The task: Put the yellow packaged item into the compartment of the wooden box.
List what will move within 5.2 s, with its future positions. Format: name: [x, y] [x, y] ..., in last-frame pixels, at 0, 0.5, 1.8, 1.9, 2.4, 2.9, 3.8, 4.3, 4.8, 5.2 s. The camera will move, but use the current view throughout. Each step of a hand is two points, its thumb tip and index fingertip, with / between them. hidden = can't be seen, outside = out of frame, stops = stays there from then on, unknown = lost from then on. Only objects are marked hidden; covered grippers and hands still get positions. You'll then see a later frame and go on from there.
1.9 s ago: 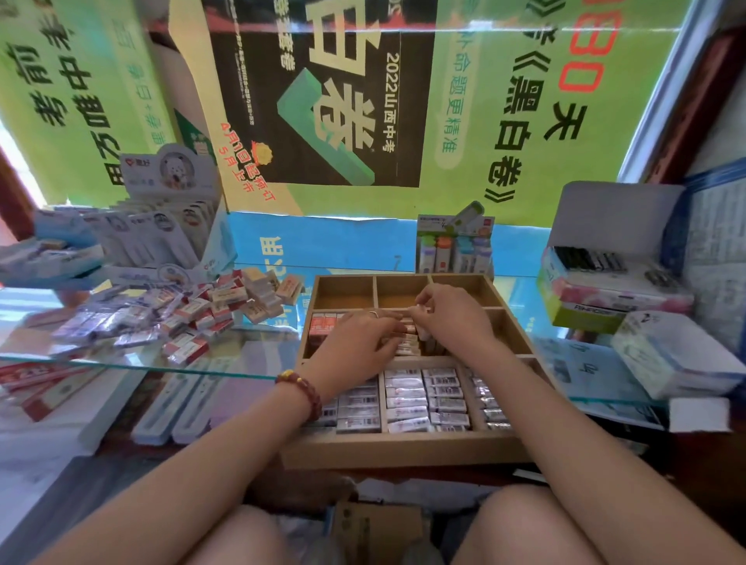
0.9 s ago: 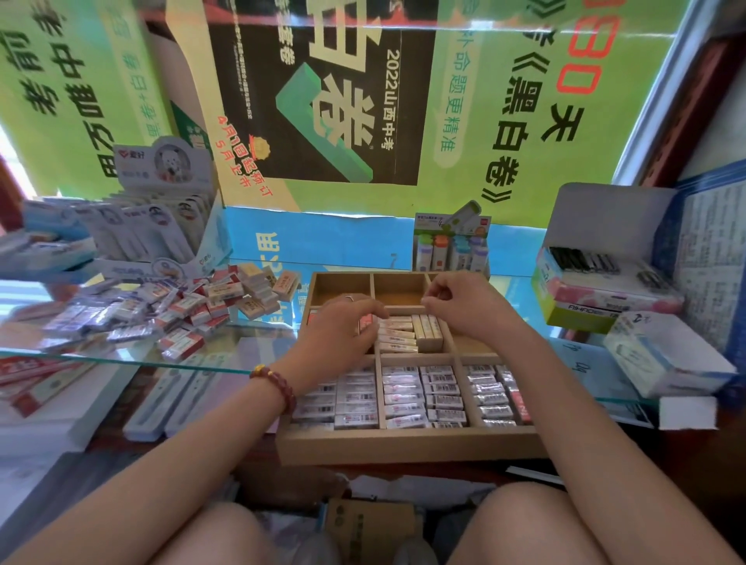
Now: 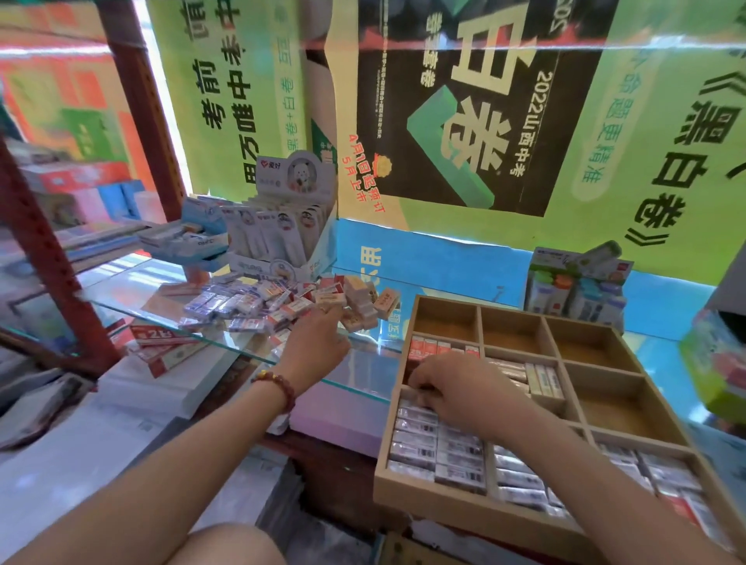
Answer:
pair of yellow packaged erasers: [360, 302] [366, 307] [541, 351] [544, 349] [565, 349] [597, 349] [594, 390] [597, 391] [611, 391] [611, 391]
left hand: [339, 337]/[347, 314] [356, 300]/[371, 292] [538, 371]/[523, 336] [540, 363]/[531, 342] [573, 363]/[578, 355] [575, 367]/[575, 327] [537, 372]/[548, 374] [499, 370]/[511, 373] [374, 330]/[367, 294] [382, 307]/[375, 292]
right hand: [419, 385]/[409, 390] [416, 376]/[399, 378] [544, 376]/[546, 318] [545, 376]/[548, 317] [548, 374]/[551, 315] [585, 357]/[582, 324] [606, 397]/[617, 378] [604, 382]/[616, 357] [472, 335]/[476, 341] [461, 344]/[466, 348]

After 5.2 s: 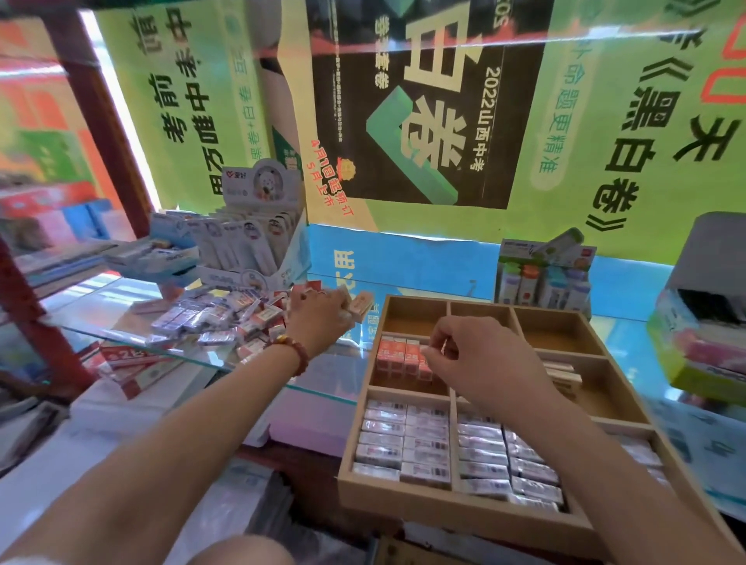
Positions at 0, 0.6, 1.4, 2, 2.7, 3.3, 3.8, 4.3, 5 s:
pair of yellow packaged erasers: [347, 308] [356, 324] [480, 324] [502, 330] [566, 387] stops
small bunch of yellow packaged erasers: hidden hidden [332, 323] [332, 323] [332, 323] [332, 323] [332, 323] [332, 323] [335, 347]
left hand: [352, 310]/[346, 296] [360, 328]/[356, 309] [443, 306]/[471, 314] [511, 331]/[520, 315] [499, 380]/[515, 378] [491, 384]/[506, 389] [356, 334]/[374, 330] [337, 354]/[341, 318] [344, 347]/[335, 331]
right hand: [422, 341]/[427, 344] [436, 352]/[435, 346] [488, 324]/[485, 313] [502, 340]/[500, 318] [574, 395]/[568, 371] [572, 396]/[571, 366] [459, 365]/[452, 340] [400, 353]/[394, 352] [417, 353]/[409, 355]

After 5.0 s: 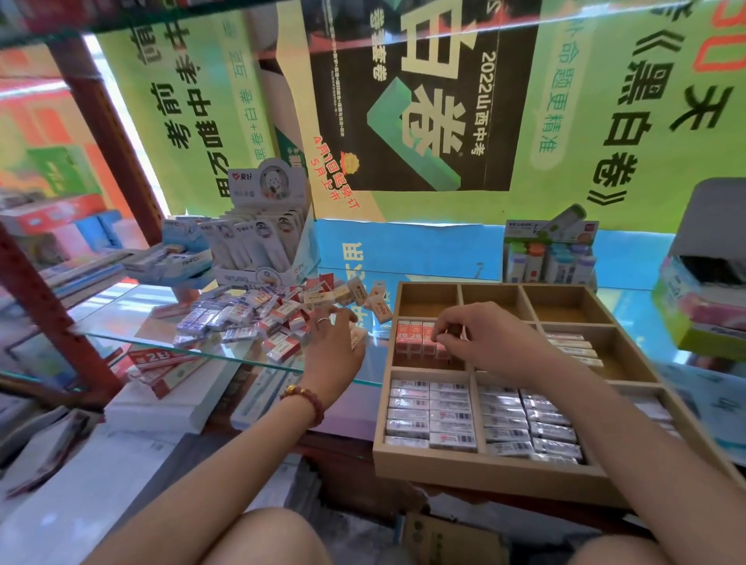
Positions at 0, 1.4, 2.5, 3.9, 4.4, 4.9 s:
small bunch of yellow packaged erasers: [354, 334] [498, 293] [490, 307] [588, 368] stops
left hand: [363, 333]/[353, 320] [448, 310]/[437, 305] [530, 308]/[523, 287] [545, 380]/[570, 361] [533, 384]/[551, 372] [430, 330]/[444, 330]
right hand: [435, 333]/[428, 335] [495, 279]/[489, 269] [499, 327]/[497, 309] [604, 367]/[595, 352] [602, 368]/[598, 362] [517, 316]/[509, 320]

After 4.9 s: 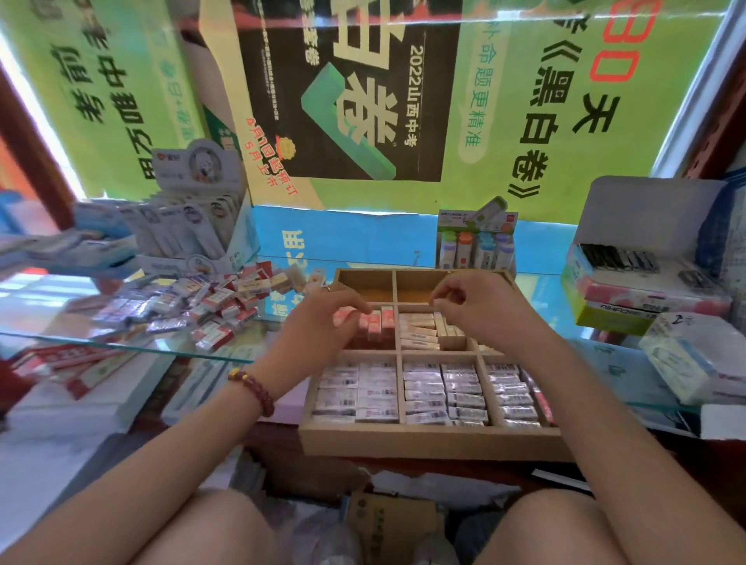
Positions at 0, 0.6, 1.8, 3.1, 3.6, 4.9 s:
yellow packaged eraser with white end: hidden hidden [305, 321] [384, 296] [528, 331] hidden
left hand: [358, 313]/[371, 313] [322, 307]/[325, 283] [329, 328]/[299, 319] [430, 323]/[396, 288] [464, 343]/[486, 334] [457, 311]/[480, 292]
right hand: [434, 297]/[428, 301] [363, 310]/[357, 315] [373, 326]/[373, 331] [391, 303]/[389, 314] [533, 324]/[522, 324] [511, 316]/[505, 317]

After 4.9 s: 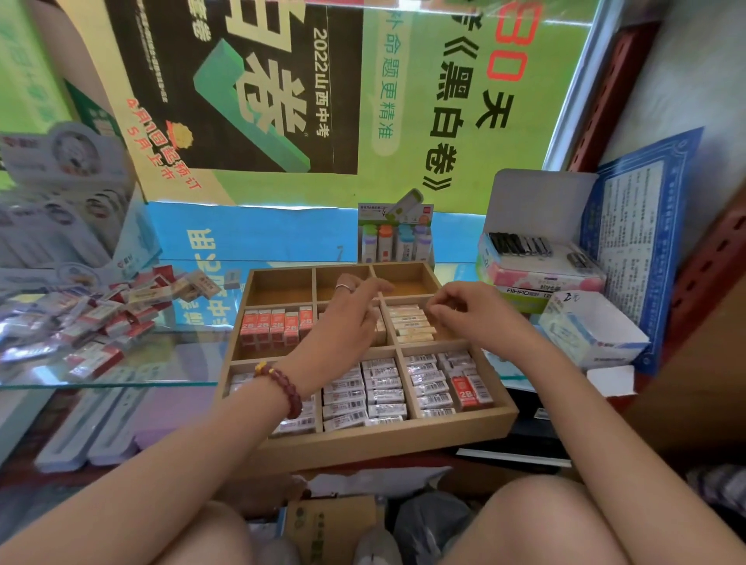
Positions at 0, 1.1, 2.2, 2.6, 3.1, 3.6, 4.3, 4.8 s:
yellow packaged eraser with white end: hidden [288, 301] [296, 281] [354, 297] [438, 297] [441, 320] stops
yellow packaged eraser with white end: [205, 285] hidden [284, 284] [337, 292] [430, 297] [429, 319] stops
left hand: [375, 306]/[397, 285] [193, 289]/[214, 272] [316, 303]/[299, 266] [357, 312]/[356, 274] [413, 329]/[418, 308] [416, 337]/[421, 321] [398, 339]/[405, 328] [331, 341]/[346, 333]
right hand: [427, 306]/[422, 308] [268, 291]/[277, 289] [299, 274]/[299, 275] [351, 289]/[343, 299] [431, 286]/[447, 291] [453, 289]/[450, 289] [431, 331]/[432, 305] [447, 299]/[428, 276]

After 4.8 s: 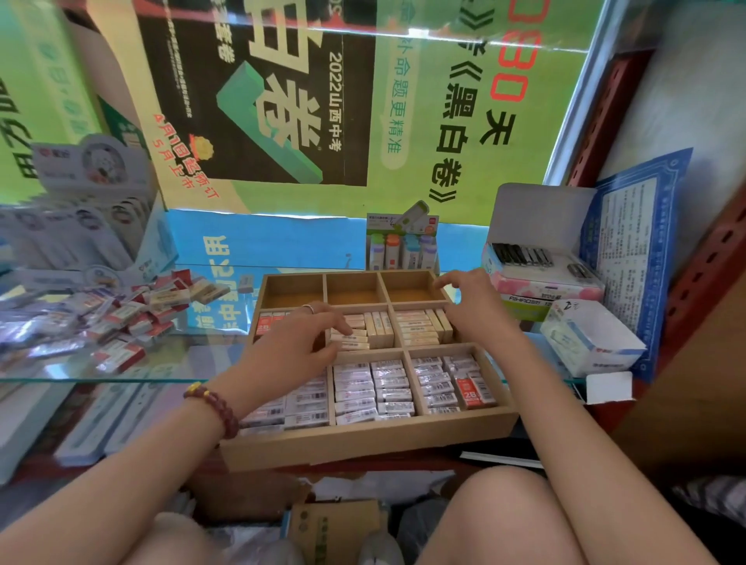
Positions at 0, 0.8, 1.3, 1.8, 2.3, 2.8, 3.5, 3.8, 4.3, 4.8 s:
yellow packaged eraser: [210, 292] hidden hidden hidden [192, 332] [329, 260] [454, 307] [451, 311] [448, 316] [445, 314]
yellow packaged eraser: [170, 297] hidden hidden [245, 324] [218, 331] stops
left hand: [342, 341]/[357, 334] [223, 294]/[226, 268] [249, 292]/[249, 285] [229, 331]/[245, 297] [197, 335]/[202, 294] [318, 280]/[337, 234] [434, 329]/[457, 317] [434, 334]/[443, 333] stops
right hand: [451, 305]/[434, 282] [275, 309]/[259, 318] [271, 311]/[256, 319] [290, 313]/[277, 322] [282, 314]/[269, 321] [316, 258]/[306, 282] [454, 297]/[459, 294] [451, 300]/[454, 296] [447, 312]/[447, 312] [457, 319]/[452, 313]

